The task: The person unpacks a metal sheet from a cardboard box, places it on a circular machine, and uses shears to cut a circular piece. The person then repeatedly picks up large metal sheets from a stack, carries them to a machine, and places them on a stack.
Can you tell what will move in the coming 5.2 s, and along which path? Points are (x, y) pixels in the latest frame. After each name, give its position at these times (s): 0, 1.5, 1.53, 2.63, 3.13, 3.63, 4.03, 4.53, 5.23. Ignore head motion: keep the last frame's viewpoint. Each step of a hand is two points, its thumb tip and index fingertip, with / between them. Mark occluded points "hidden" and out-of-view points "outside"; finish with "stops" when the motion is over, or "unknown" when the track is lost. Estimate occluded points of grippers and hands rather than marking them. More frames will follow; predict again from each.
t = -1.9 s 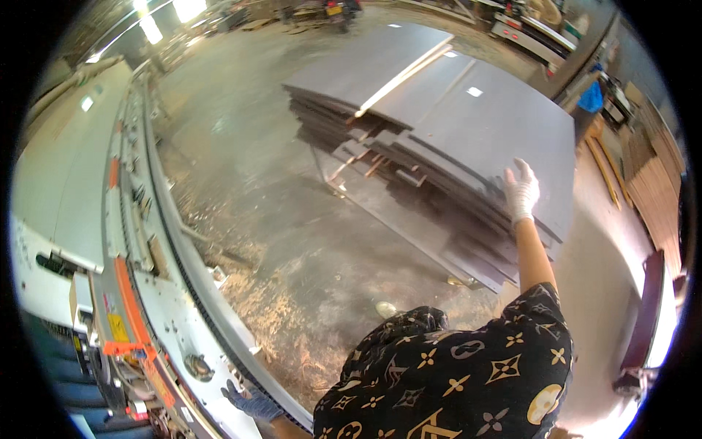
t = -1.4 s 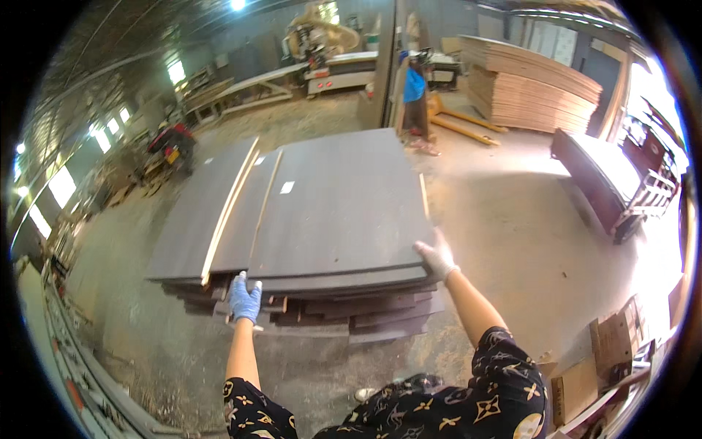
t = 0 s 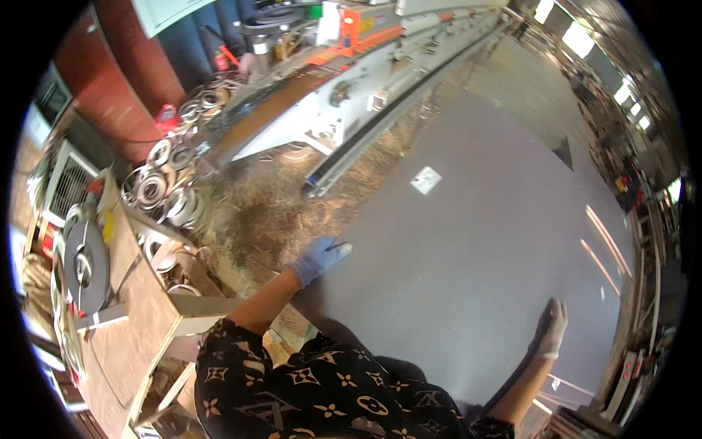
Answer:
large gray panel: (461, 258) (343, 112) (352, 108) (424, 63) stops
large gray panel: hidden (578, 239) (578, 239) (590, 325) (541, 338) (440, 213) (335, 175) (299, 138) (326, 128)
left hand: (349, 247)/(346, 250) (279, 161)/(289, 164) (284, 152)/(295, 156) (447, 228)/(450, 219) (488, 283)/(476, 281) (345, 223)/(341, 227) (258, 196)/(254, 197) (240, 196)/(217, 178) (280, 180)/(283, 183)
right hand: (554, 307)/(557, 299) (407, 148)/(412, 151) (409, 147)/(415, 150) (475, 408)/(469, 398) outside/(467, 431) (512, 320)/(507, 316) (439, 232)/(435, 231) (364, 200)/(357, 205) (337, 192)/(339, 199)

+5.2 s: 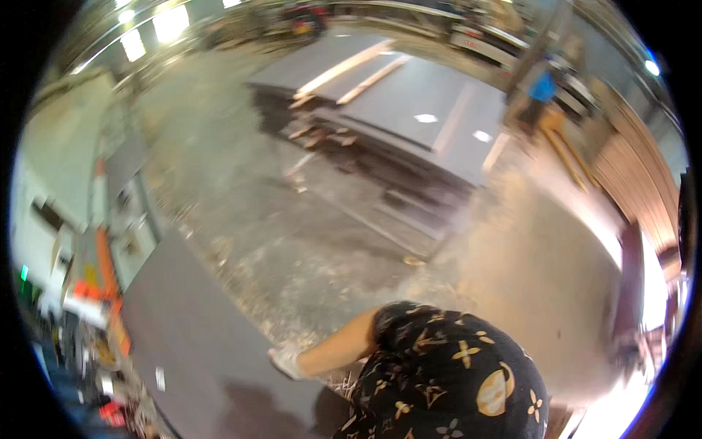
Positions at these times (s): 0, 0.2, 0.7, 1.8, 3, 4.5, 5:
large gray panel: (203, 351) (210, 319) (206, 312) (135, 132) stops
long narrow gray panel: (360, 77) (360, 77) (360, 77) (375, 75) (222, 310) (158, 375) (151, 343)
left hand: (256, 404)/(257, 398) (255, 377)/(258, 373) (229, 389)/(233, 380) (308, 360)/(310, 352) (285, 419)/(281, 431) (233, 428)/outside (196, 395)/(188, 410)
right hand: (275, 353)/(281, 349) (275, 343)/(284, 339) (248, 322)/(246, 318) (355, 101)/(357, 103) (236, 288)/(235, 296) (270, 271)/(272, 274) (280, 213)/(281, 215)

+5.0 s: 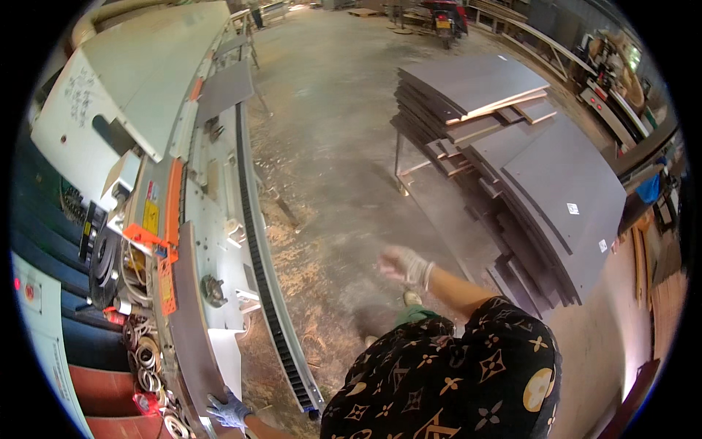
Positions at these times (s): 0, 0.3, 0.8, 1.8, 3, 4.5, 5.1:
long narrow gray panel: (192, 329) (192, 298) (191, 241) hidden hidden hidden hidden
medium rectangular gray panel: (474, 82) (474, 82) (482, 83) (346, 263) (218, 427) (220, 306) (153, 233)
medium rectangular gray panel: hidden hidden hidden (463, 87) (463, 87) (478, 85) (495, 93)
left hand: (226, 390)/(211, 398) (236, 362)/(216, 365) (305, 291)/(279, 290) (309, 409)/(304, 399) outside (256, 421)/(250, 417) (338, 270)/(328, 265)
right hand: (386, 249)/(386, 250) (458, 139)/(454, 143) (471, 124)/(466, 130) (439, 189)/(424, 193) (260, 357)/(260, 348) (451, 128)/(444, 137) (467, 149)/(464, 159)

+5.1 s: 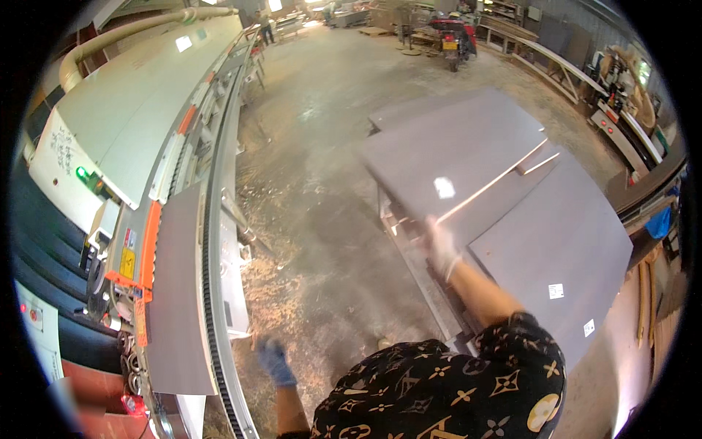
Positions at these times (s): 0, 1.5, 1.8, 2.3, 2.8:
medium rectangular gray panel: (455, 162) outside (171, 431) (163, 415) (165, 412)
left hand: (273, 339)/(267, 331) outside outside outside outside
right hand: (431, 219)/(428, 230) (216, 385)/(222, 382) (199, 397)/(208, 386) (203, 404)/(207, 392) (197, 400)/(203, 391)

